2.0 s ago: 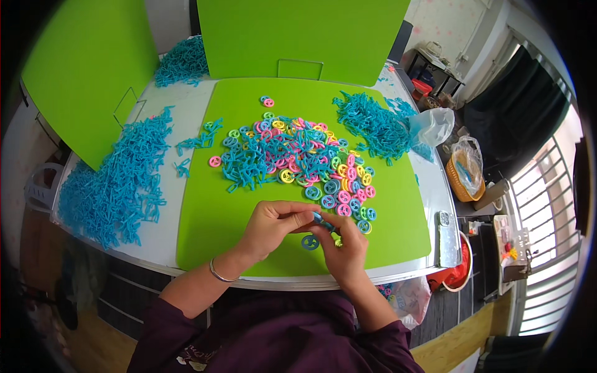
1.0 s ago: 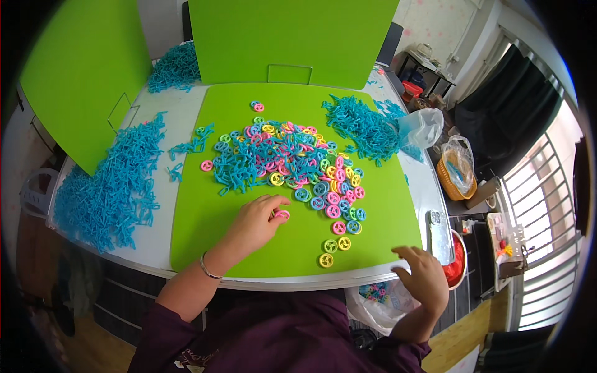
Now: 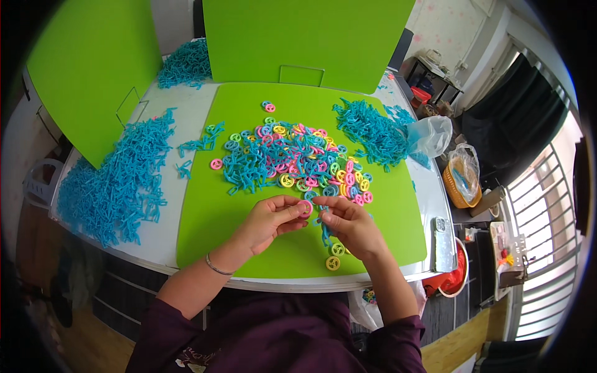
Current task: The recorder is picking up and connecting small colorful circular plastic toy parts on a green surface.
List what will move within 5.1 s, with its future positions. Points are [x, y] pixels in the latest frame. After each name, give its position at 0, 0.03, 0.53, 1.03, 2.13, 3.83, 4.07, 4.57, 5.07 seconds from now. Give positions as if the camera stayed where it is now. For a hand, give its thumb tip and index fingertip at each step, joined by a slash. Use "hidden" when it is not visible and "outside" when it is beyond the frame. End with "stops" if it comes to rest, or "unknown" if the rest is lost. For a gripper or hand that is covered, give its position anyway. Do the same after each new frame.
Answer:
pink toy wheel: [304, 208] [304, 208] [300, 217] [299, 216] [306, 217] [304, 225] [306, 224] [305, 220] [299, 207]
teal toy bike frame: [325, 227] [324, 228] [311, 224] [310, 228] [316, 231] [313, 233] [315, 234] [312, 236] [315, 212]
left hand: [300, 206]/[306, 204] [300, 205]/[306, 205] [302, 208]/[305, 221] [298, 204]/[305, 217] [298, 207]/[304, 225] [303, 211]/[298, 231] [305, 212]/[302, 232] [301, 209]/[298, 226] [304, 211]/[304, 216]
right hand: [324, 214]/[316, 201] [322, 216]/[316, 201] [313, 223]/[311, 212] [311, 223]/[305, 215] [318, 213]/[313, 210] [313, 222]/[308, 217] [314, 220]/[310, 217] [316, 217]/[313, 215] [325, 214]/[322, 197]

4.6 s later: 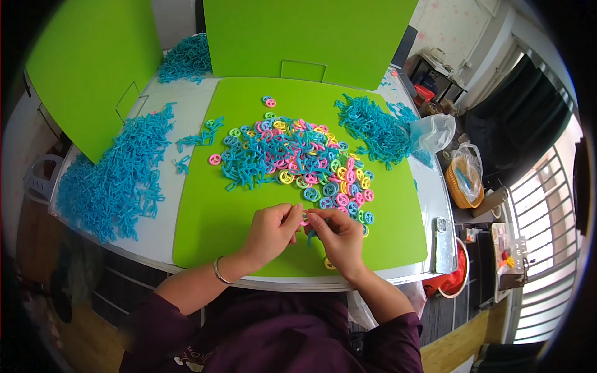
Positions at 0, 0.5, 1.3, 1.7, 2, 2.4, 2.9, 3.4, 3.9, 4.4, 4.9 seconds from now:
pink toy wheel: [304, 218] [297, 205] [364, 221] [347, 246] [330, 244] hidden hidden hidden hidden hidden hidden
teal toy bike frame: [311, 234] [314, 210] [379, 211] [354, 231] [340, 230] [335, 234] [334, 237] hidden hidden hidden hidden
pink toy wheel: hidden hidden hidden [329, 214] [324, 224] [325, 228] [327, 230] hidden hidden hidden hidden
yellow toy wheel: [330, 262] [330, 262] [330, 262] [330, 262] [330, 262] [330, 262] [330, 262] [330, 262] [314, 247] [313, 231] [311, 213]
left hand: [300, 206]/[297, 224] [303, 209]/[303, 214] [340, 217]/[344, 208] [331, 220]/[332, 211] [320, 222]/[327, 218] [320, 227]/[327, 222] [325, 235]/[333, 219] [331, 253]/[339, 235] [317, 251]/[319, 243] [316, 232]/[311, 228] [305, 211]/[305, 208]
right hand: [315, 215]/[312, 212] [324, 212]/[322, 194] [380, 217]/[377, 201] [353, 228]/[354, 212] [333, 231]/[331, 224] [328, 236]/[329, 226] [334, 240]/[335, 227] [411, 297]/[419, 284] [375, 226]/[377, 216] [321, 176]/[319, 162] [335, 217]/[324, 197]

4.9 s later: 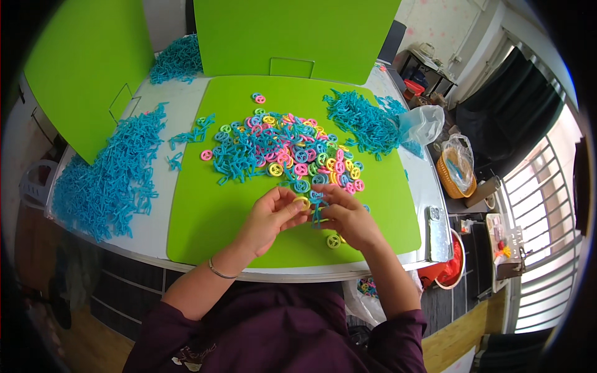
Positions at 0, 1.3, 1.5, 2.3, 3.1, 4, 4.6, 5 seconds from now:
yellow toy wheel: [301, 203] [308, 210] [308, 210] [307, 209] [307, 204] [328, 227] [304, 231] [295, 238]
teal toy bike frame: [317, 207] [312, 227] [307, 229] [306, 228] [312, 212] [337, 213] [310, 215] [305, 222]
yellow toy wheel: [276, 169] [276, 169] [276, 169] [276, 169] [276, 169] [277, 169] [295, 212] [296, 216]
left hand: [296, 202]/[296, 199] [304, 214]/[306, 209] [303, 214]/[305, 208] [303, 211]/[305, 207] [296, 199]/[302, 189] [279, 175]/[280, 161] [286, 209]/[291, 201] [287, 213]/[292, 206]
right hand: [326, 208]/[314, 188] [317, 212]/[312, 206] [312, 215]/[309, 208] [306, 216]/[306, 210] [312, 214]/[314, 195] [331, 216]/[331, 211] [308, 218]/[307, 208] [297, 228]/[298, 213]

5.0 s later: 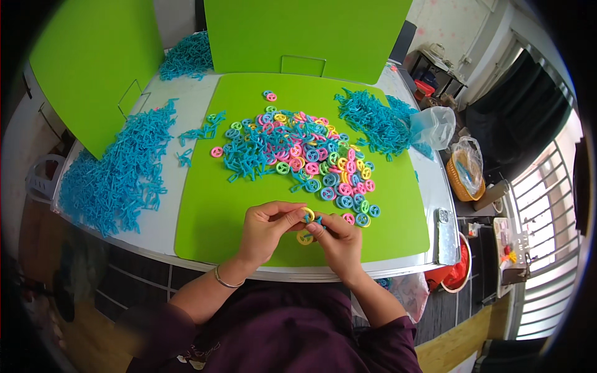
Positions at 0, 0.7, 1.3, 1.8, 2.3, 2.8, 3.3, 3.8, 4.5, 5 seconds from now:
yellow toy wheel: [305, 237] [370, 259] hidden hidden hidden hidden hidden hidden hidden hidden
teal toy bike frame: [315, 221] [383, 254] hidden hidden hidden hidden hidden hidden hidden hidden
yellow toy wheel: [307, 215] [376, 248] hidden hidden hidden hidden hidden hidden hidden hidden
light green toy wheel: [343, 241] [343, 241] [343, 241] [343, 241] [343, 241] [312, 220] [300, 218] [302, 223] [305, 224] [350, 248]
teal toy bike frame: hidden hidden hidden hidden [336, 210] [326, 228] [317, 226] [310, 229] [316, 228] [333, 267]
left hand: [298, 212]/[303, 205] [289, 205]/[285, 180] [292, 208]/[291, 188] [294, 185]/[301, 169] [303, 203]/[304, 192] [306, 223]/[310, 217] [293, 216]/[298, 207] [293, 221]/[297, 215] [301, 229]/[304, 212] [314, 241]/[321, 230]
right hand: [307, 227]/[309, 213] [375, 257]/[377, 243] [360, 259]/[354, 248] [325, 223]/[323, 206] [326, 201]/[328, 186] [325, 227]/[324, 216] [317, 225]/[312, 211] [306, 237]/[307, 216] [309, 235]/[315, 210] [337, 265]/[336, 257]

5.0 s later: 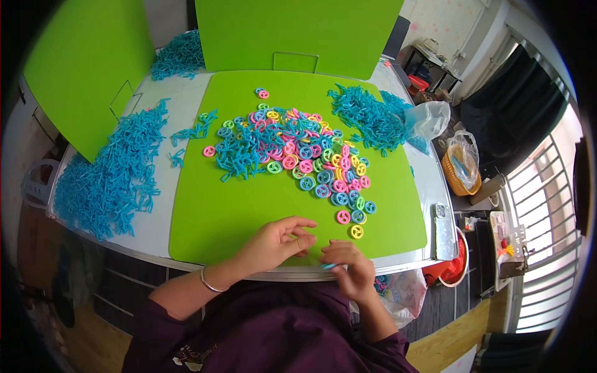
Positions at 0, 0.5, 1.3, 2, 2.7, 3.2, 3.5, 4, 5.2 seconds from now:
light green toy wheel: [345, 245] [380, 262] [310, 267] hidden hidden [280, 233] [278, 234] [280, 229] [278, 221]
teal toy bike frame: [329, 266] [386, 248] [321, 261] [295, 244] [290, 240] [286, 237] [284, 236] [280, 233] hidden
teal toy bike frame: hidden hidden [335, 247] [296, 214] stops
left hand: [310, 240]/[316, 228] [351, 235]/[355, 224] [312, 257]/[306, 264] [290, 235]/[281, 241] [291, 228]/[278, 241] [274, 219]/[273, 241] [272, 220]/[273, 240] [276, 222]/[272, 229] [273, 216]/[277, 219]
right hand: [333, 264]/[332, 256] [394, 240]/[391, 236] [338, 254]/[351, 246] [302, 250]/[304, 236] [300, 247]/[299, 236] [296, 241]/[297, 235] [294, 242]/[297, 235] [280, 243]/[282, 230] [286, 232]/[291, 223]

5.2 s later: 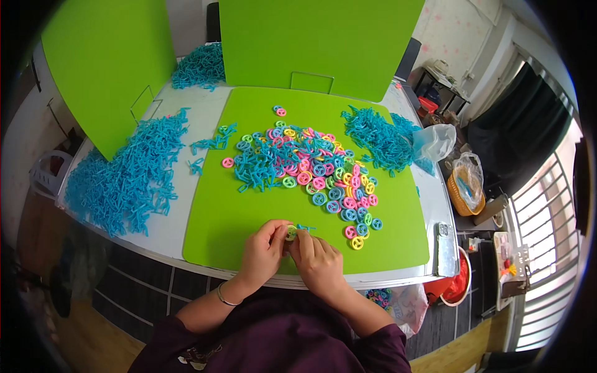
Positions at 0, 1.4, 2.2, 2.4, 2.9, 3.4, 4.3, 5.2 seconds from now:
light green toy wheel: [290, 232] [299, 247] hidden hidden hidden hidden hidden hidden
teal toy bike frame: [305, 228] [305, 228] [293, 223] [333, 247] [346, 239] [327, 234] [314, 246] [342, 258]
blue toy wheel: [319, 199] [319, 199] [319, 199] [319, 199] [318, 199] [311, 234] [309, 242] [329, 255]
left hand: [286, 227]/[289, 230] [294, 236]/[301, 240] [294, 231]/[297, 214] [310, 248]/[317, 242] [316, 203]/[319, 195] [307, 236]/[310, 229] [303, 241]/[306, 236] [327, 221]/[328, 218]
right hand: [297, 242]/[301, 235] [317, 257]/[308, 247] [422, 232]/[430, 217] [334, 248]/[334, 224] [350, 238]/[344, 231] [331, 237]/[327, 227] [314, 253]/[317, 236] [336, 260]/[329, 251]

